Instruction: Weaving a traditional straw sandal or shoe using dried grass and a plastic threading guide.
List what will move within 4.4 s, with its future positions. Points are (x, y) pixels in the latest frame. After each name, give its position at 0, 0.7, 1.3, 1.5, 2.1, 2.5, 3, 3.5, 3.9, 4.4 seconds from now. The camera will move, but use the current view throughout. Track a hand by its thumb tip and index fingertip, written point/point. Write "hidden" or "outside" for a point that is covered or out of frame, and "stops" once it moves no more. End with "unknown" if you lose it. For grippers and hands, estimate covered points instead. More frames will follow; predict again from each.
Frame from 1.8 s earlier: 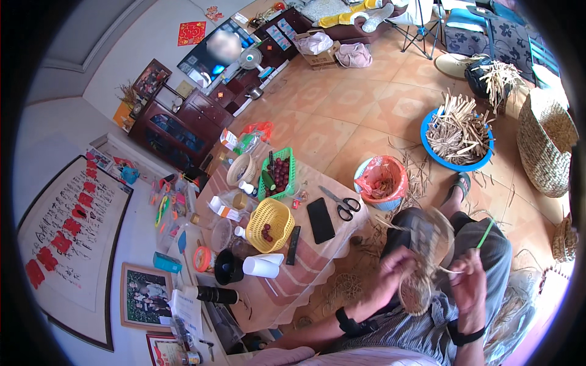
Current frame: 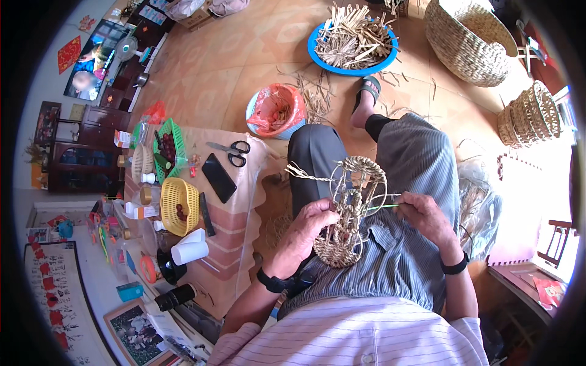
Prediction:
woven straw sandal: (349, 212) (353, 215) (354, 215) (354, 214) (353, 215) (353, 215) (354, 214) (354, 213) (356, 211) (362, 204)
green plastic threading guide: (382, 207) (383, 210) (382, 212) (379, 214) (378, 212) (378, 211) (378, 211) (344, 218) (350, 205) (341, 226)
left hand: (336, 217)/(350, 211) (342, 220)/(357, 213) (342, 220)/(355, 216) (341, 221)/(354, 218) (341, 221)/(356, 218) (341, 221)/(356, 216) (340, 220)/(356, 215) (350, 223)/(360, 215) (355, 217)/(360, 218) (360, 223)/(356, 220)
right hand: (401, 208)/(398, 211) (400, 208)/(396, 217) (400, 207)/(395, 216) (396, 210)/(392, 219) (395, 209)/(391, 219) (397, 208)/(392, 218) (398, 209)/(393, 219) (367, 223)/(367, 225) (382, 224)/(391, 220) (358, 231)/(355, 221)

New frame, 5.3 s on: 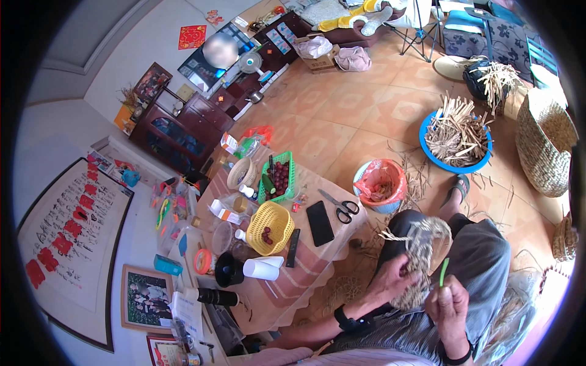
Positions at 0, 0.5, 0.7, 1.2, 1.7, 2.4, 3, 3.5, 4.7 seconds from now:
woven straw sandal: (420, 261) (388, 230) (397, 238) (399, 250) (399, 257) (418, 261) (439, 283) (431, 306) (421, 279)
green plastic threading guide: (443, 273) (511, 276) (480, 265) (427, 277) (423, 284) (423, 300) (428, 312) (441, 301) (461, 245)
left hand: (421, 271)/(416, 261) (396, 246)/(394, 234) (405, 255)/(405, 245) (410, 265)/(409, 253) (413, 267)/(413, 255) (423, 281)/(420, 263) (423, 293)/(427, 278) (421, 294)/(429, 291) (416, 289)/(424, 276)
right hand: (444, 287)/(436, 300) (511, 285)/(508, 281) (482, 286)/(473, 295) (434, 297)/(440, 310) (431, 305)/(433, 318) (428, 290)/(417, 302) (447, 276)/(438, 278) (438, 308)/(440, 299) (445, 270)/(435, 265)

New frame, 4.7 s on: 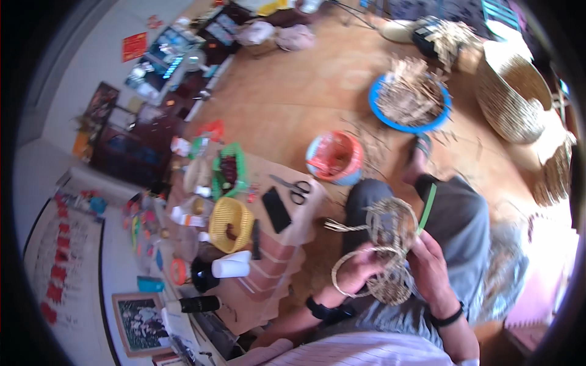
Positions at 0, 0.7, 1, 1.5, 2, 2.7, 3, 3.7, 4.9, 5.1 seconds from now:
woven straw sandal: (391, 250) (382, 247) (373, 248) (374, 244) (392, 250) (383, 247) (386, 249) (386, 245) (391, 259) (390, 259)
green plastic threading guide: (427, 209) (455, 198) (474, 213) (498, 218) (498, 222) (498, 229) (443, 231) (413, 267) (394, 285) (394, 283)
left hand: (387, 261)/(393, 246) (385, 253)/(394, 243) (376, 255)/(386, 254) (377, 249)/(387, 246) (394, 259)/(396, 258) (385, 262)/(390, 252) (386, 254)/(394, 248) (386, 257)/(388, 242) (396, 276)/(404, 256) (392, 276)/(400, 256)
right hand: (413, 237)/(402, 234) (452, 222)/(446, 230) (474, 236)/(471, 241) (500, 226)/(496, 227) (504, 229)/(502, 236) (498, 239)/(491, 243) (451, 255)/(444, 259) (429, 290)/(431, 292) (401, 251)/(394, 253) (400, 251)/(393, 252)

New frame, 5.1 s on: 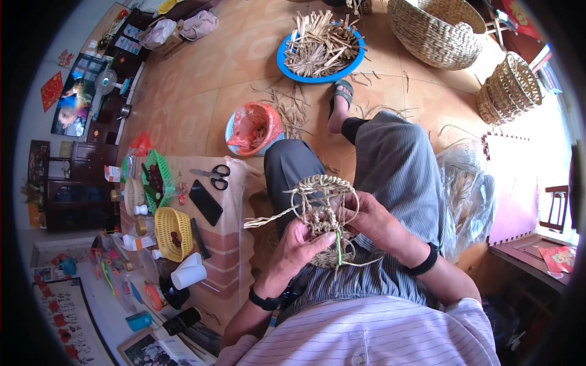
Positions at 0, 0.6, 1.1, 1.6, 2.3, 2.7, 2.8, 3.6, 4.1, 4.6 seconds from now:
woven straw sandal: (326, 221) (321, 222) (315, 222) (310, 224) (314, 225) (324, 218) (326, 219) (336, 218) (341, 215) (359, 218)
green plastic threading guide: (339, 245) (293, 163) (338, 144) (453, 146) (455, 159) (471, 166) (479, 170) (372, 246) (364, 227) (356, 209)
left hand: (334, 238)/(337, 214) (327, 237)/(333, 222) (324, 236)/(326, 216) (320, 240)/(323, 222) (329, 241)/(328, 225) (342, 233)/(338, 224) (344, 235)/(341, 227) (351, 236)/(350, 231) (353, 237)/(353, 216) (361, 241)/(362, 224)
right hand: (332, 209)/(326, 212) (333, 190)/(323, 192) (346, 165)/(342, 176) (453, 154)/(452, 160) (457, 173)/(457, 179) (470, 180)/(470, 185) (484, 181)/(481, 186) (404, 264)/(410, 263) (366, 249)/(366, 246) (367, 216)/(359, 212)

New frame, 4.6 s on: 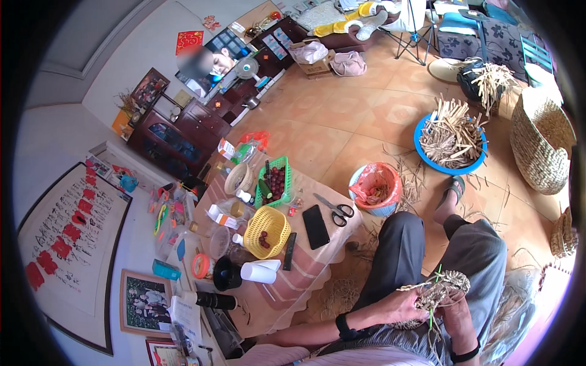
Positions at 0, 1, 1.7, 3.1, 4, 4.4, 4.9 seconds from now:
woven straw sandal: (434, 296) (427, 294) (412, 294) (421, 291) (424, 291) stops
green plastic threading guide: (435, 288) (465, 264) (506, 267) (496, 281) (450, 292) (449, 289) (451, 285)
right hand: (441, 297)/(435, 292) (438, 289)/(431, 286) (505, 276)/(503, 280) (498, 284)/(486, 284) (472, 293)/(470, 290) (470, 286)/(468, 286) (471, 275)/(469, 276)

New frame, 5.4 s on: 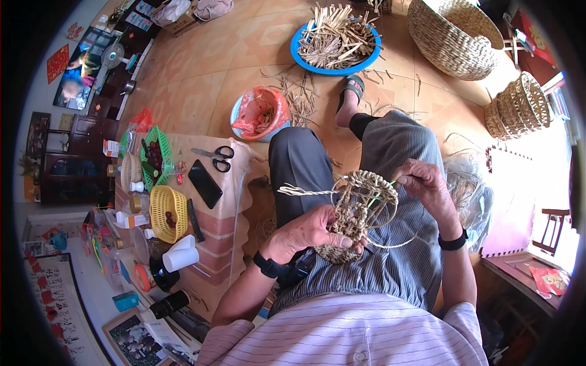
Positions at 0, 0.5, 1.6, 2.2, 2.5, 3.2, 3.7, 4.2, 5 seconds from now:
woven straw sandal: (353, 216) (355, 220) (352, 202) (353, 202) (350, 191) (273, 149) (319, 189) (327, 192) (346, 190)
green plastic threading guide: (376, 198) (368, 211) (344, 239) (353, 224) (369, 174) (439, 243) (380, 201) (353, 210) (362, 215)
left hand: (354, 246)/(364, 236) (355, 252)/(364, 241) (342, 228)/(351, 212) (355, 229)/(357, 217) (356, 211)/(354, 203) (287, 162)/(289, 152) (330, 207)/(336, 197) (336, 211)/(343, 200) (344, 211)/(338, 196)
right hand: (398, 179)/(398, 180) (392, 187)/(390, 189) (357, 233)/(348, 221) (349, 239)/(351, 225) (356, 215)/(359, 216) (421, 276)/(413, 281) (413, 230)/(409, 226) (385, 232)/(390, 231) (393, 252)/(399, 252)

